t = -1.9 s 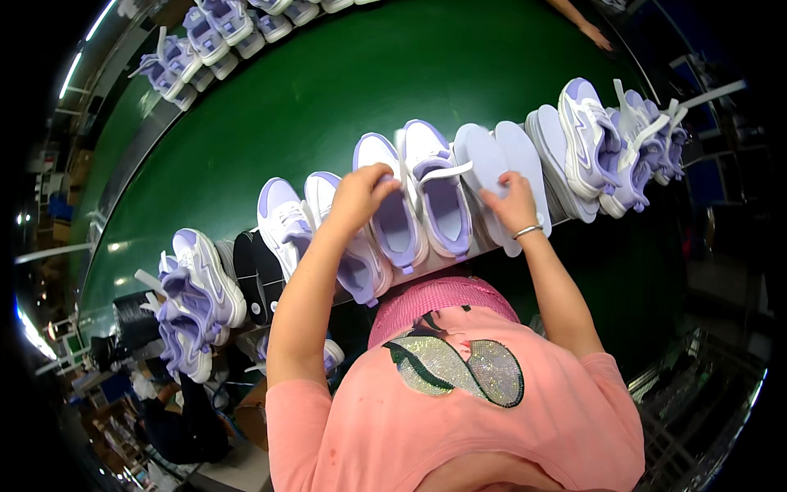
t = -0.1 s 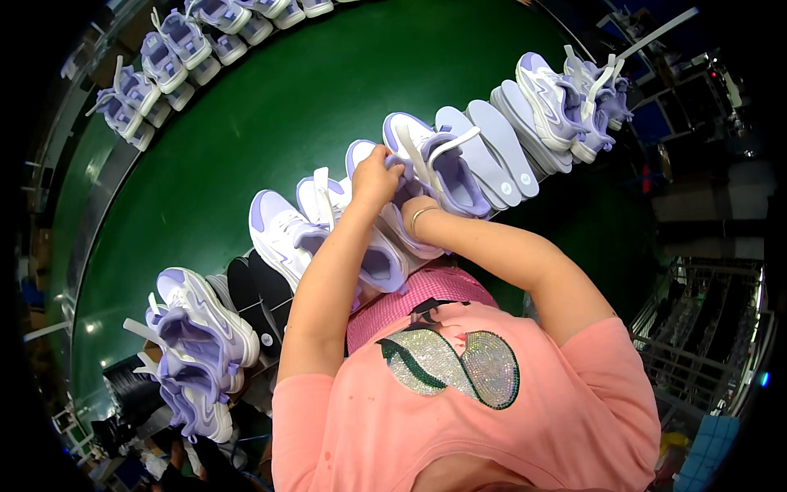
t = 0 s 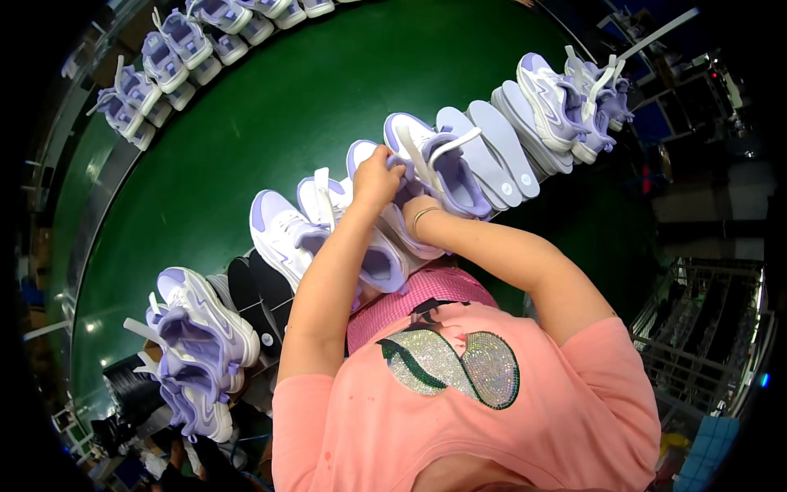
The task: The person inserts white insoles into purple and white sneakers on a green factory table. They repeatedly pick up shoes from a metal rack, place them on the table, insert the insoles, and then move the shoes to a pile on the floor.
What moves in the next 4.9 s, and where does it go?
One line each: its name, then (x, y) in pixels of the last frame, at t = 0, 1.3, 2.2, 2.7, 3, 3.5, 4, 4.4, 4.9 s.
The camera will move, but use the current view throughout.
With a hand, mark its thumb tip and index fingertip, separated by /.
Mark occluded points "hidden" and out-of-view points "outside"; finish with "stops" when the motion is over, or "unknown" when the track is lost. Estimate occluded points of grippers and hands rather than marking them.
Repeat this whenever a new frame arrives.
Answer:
purple and white sneaker: (391, 212) (409, 211) (409, 211) (409, 211) (409, 211) (409, 211) (409, 211) (409, 211) (385, 184)
white insole: (503, 145) (503, 145) (520, 153) (465, 187) (465, 184) (455, 181) (459, 181) (464, 180) (471, 179)
left hand: (403, 168)/(390, 160) (448, 146)/(450, 115) (434, 138)/(423, 145) (439, 142)/(426, 144) (439, 144)/(426, 145) (442, 145)/(427, 146) (434, 145)/(420, 147) (436, 145)/(421, 147) (437, 175)/(423, 157)
right hand: (416, 229)/(415, 225) (474, 192)/(484, 169) (517, 154)/(516, 164) (464, 208)/(471, 199) (478, 216)/(483, 210) (455, 198)/(454, 196) (442, 197)/(446, 193) (469, 217)/(467, 214) (475, 203)/(471, 197)

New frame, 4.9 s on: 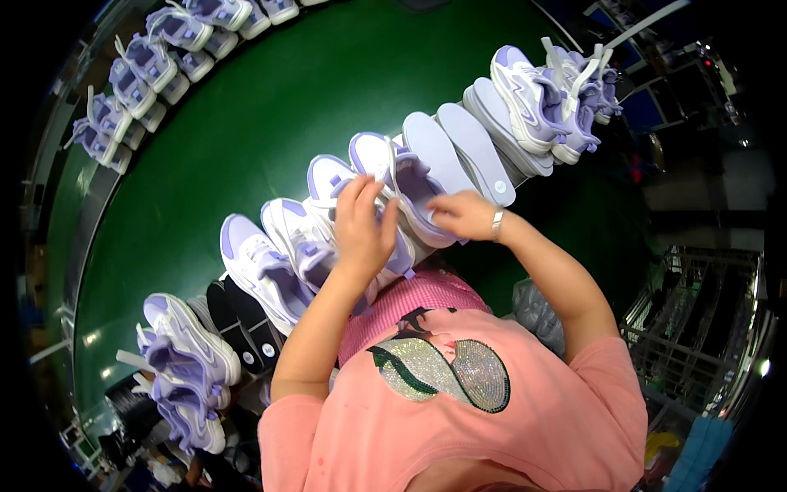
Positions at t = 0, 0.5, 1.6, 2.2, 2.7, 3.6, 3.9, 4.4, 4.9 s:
purple and white sneaker: (344, 203) (332, 203) (388, 437) (505, 419) (512, 381) hidden hidden hidden hidden
purple and white sneaker: (406, 188) (395, 195) (384, 447) (480, 427) (492, 401) hidden hidden hidden hidden
purple and white sneaker: (264, 271) (264, 271) (264, 271) (264, 271) (264, 271) (264, 271) (263, 276) (282, 230) (322, 237)
purple and white sneaker: (307, 248) (307, 248) (307, 248) (307, 248) (307, 248) (307, 248) (318, 260) (343, 232) (359, 229)
white insole: (438, 155) (438, 155) (438, 155) (438, 155) (438, 155) (438, 155) (438, 155) (438, 158) (428, 170)
left hand: (391, 197)/(374, 180) (400, 214)/(372, 221) (413, 437)/(413, 440) (495, 424)/(498, 423) (503, 405)/(505, 395) (403, 418)/(397, 420) (321, 291)/(299, 297) (323, 261)/(308, 258) (321, 255)/(296, 242)
right hand: (440, 217)/(437, 209) (447, 216)/(437, 207) (449, 420)/(428, 433) (478, 423)/(470, 437) (447, 371)/(435, 369) (434, 198)/(429, 176) (435, 186)/(439, 163) (436, 182)/(449, 157) (454, 190)/(456, 182)

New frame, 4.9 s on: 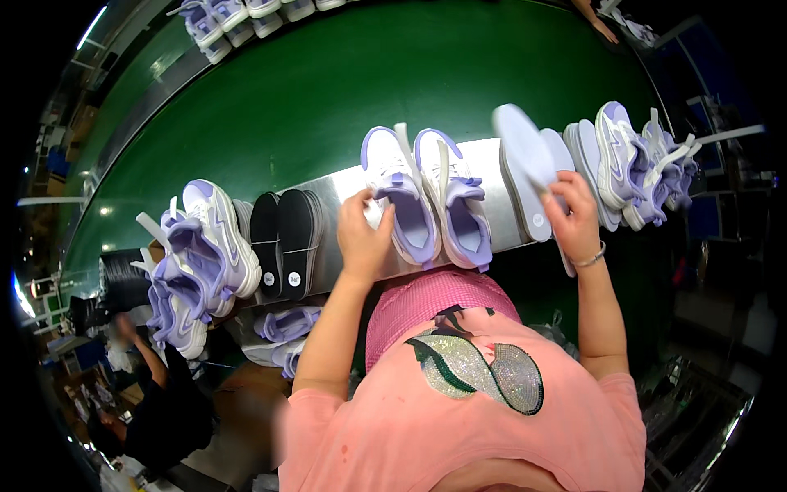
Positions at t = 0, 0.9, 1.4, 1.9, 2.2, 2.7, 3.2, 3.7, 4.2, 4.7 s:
purple and white sneaker: (398, 197) (402, 207) (397, 206) (398, 205) (409, 211) (380, 209) (375, 200) stops
purple and white sneaker: (454, 199) (454, 199) (454, 199) (454, 199) (454, 199) (469, 200) (478, 203) (470, 202) (465, 204) (462, 204)
white insole: (536, 172) (433, 226) (419, 213) (424, 229) (426, 239) (387, 230) stops
white insole: (559, 157) (559, 157) (559, 157) (559, 157) (559, 157) (559, 157) (554, 178) (535, 259) (504, 226) (481, 209)
left hand: (396, 210)/(376, 188) (394, 174)/(390, 176) (406, 212)/(395, 174) (407, 210)/(397, 175) (406, 212)/(400, 179) (372, 203)/(359, 167) (487, 195)/(471, 176) (466, 175)/(463, 181) (465, 179)/(455, 180) (465, 183)/(458, 183)
right hand: (543, 202)/(548, 196) (464, 253)/(467, 240) (429, 234)/(428, 232) (423, 234)/(424, 226) (448, 274)/(444, 259) (501, 204)/(500, 188) (550, 193)/(567, 190) (531, 254)/(527, 258) (524, 252)/(529, 246) (489, 225)/(491, 222)

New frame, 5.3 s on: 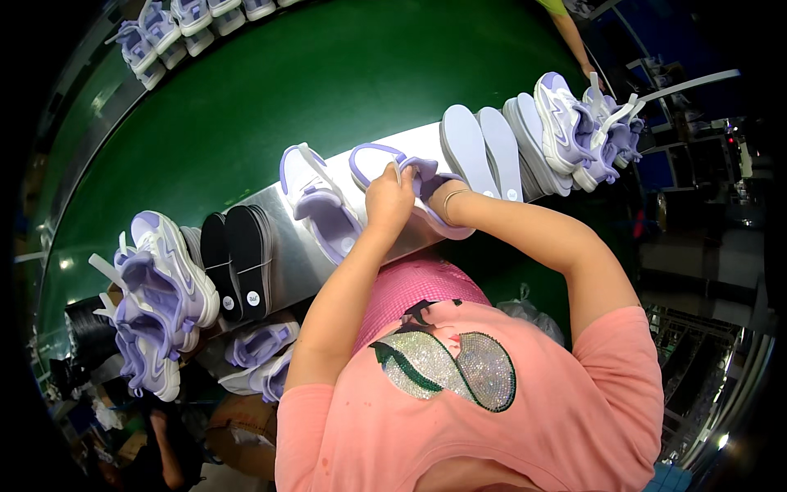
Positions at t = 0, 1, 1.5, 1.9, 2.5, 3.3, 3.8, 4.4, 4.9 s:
purple and white sneaker: (320, 203) (303, 203) (362, 143) (605, 238) (557, 362) (530, 373) stops
purple and white sneaker: (411, 191) (355, 193) (448, 179) (597, 306) (535, 382) (511, 383) (509, 385) (519, 387) (519, 387)
left hand: (404, 170)/(396, 173) (367, 229)/(339, 232) (390, 219)/(384, 205) (558, 285)/(555, 275) (537, 362)/(540, 351) (511, 373)/(514, 365) (509, 372)/(520, 366) (528, 273)/(528, 260) (560, 225)/(555, 216)
right hand: (433, 213)/(433, 205) (372, 274)/(375, 253) (448, 282)/(462, 251) (554, 342)/(574, 334) (501, 389)/(497, 393) (433, 324)/(421, 321) (434, 334)/(423, 330) (594, 467)/(601, 463) (688, 345)/(697, 345)

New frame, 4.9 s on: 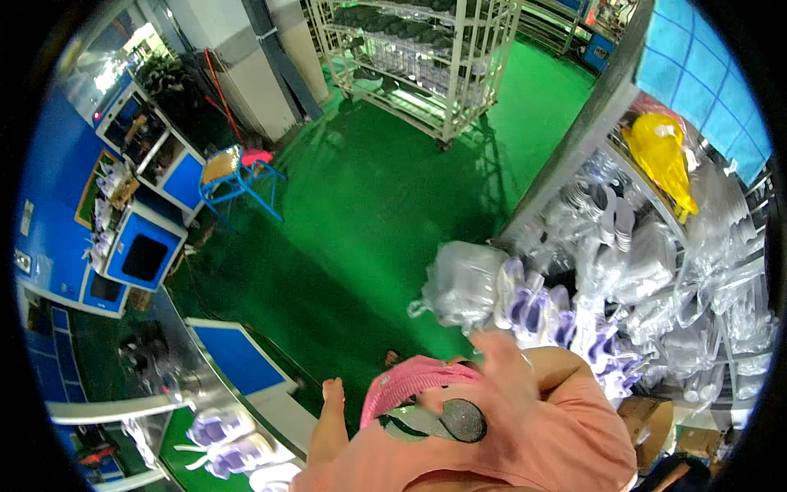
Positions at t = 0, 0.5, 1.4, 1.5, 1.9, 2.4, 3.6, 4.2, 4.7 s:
left hand: (341, 379)/(334, 380) (307, 315)/(310, 320) outside outside outside (566, 14)/(569, 12) outside outside outside
right hand: (465, 413)/(450, 378) (410, 300)/(421, 306) (468, 179)/(470, 188) (472, 175)/(472, 185) (534, 123)/(535, 130) (556, 108)/(555, 114) outside outside outside

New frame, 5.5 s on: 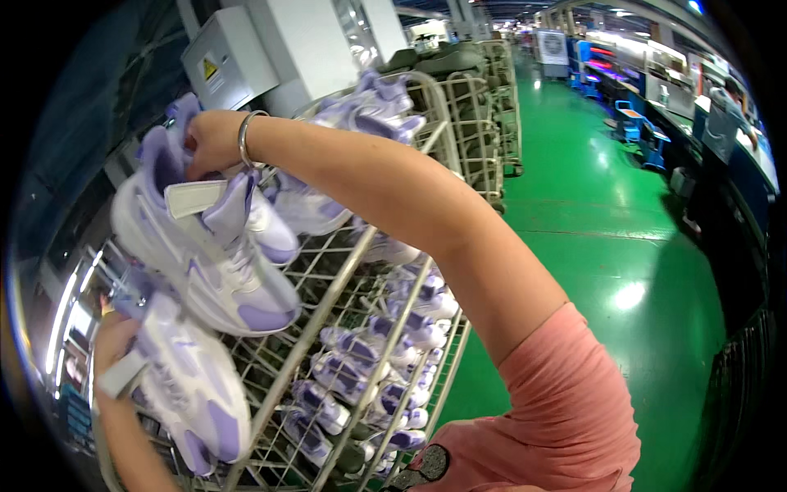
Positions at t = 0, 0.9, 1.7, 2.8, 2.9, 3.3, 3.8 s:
purple and white sneaker: (166, 412) outside outside (187, 413) (183, 408) (170, 395) (150, 407)
purple and white sneaker: (194, 375) outside outside (201, 426) (198, 421) (180, 393) (157, 398)
purple and white sneaker: (203, 246) (487, 476) outside (226, 410) (219, 406) (193, 383) (156, 374)
purple and white sneaker: (252, 215) (461, 451) outside (221, 392) (213, 388) (187, 370) (149, 372)
left hand: (143, 338)/(146, 326) outside outside (178, 416)/(173, 411) (174, 411)/(170, 407) (160, 385)/(160, 388) (140, 395)/(141, 399)
right hand: (193, 182)/(198, 155) (489, 467)/(466, 455) outside (217, 408)/(214, 398) (210, 400)/(206, 392) (182, 378)/(179, 371) (145, 366)/(143, 368)

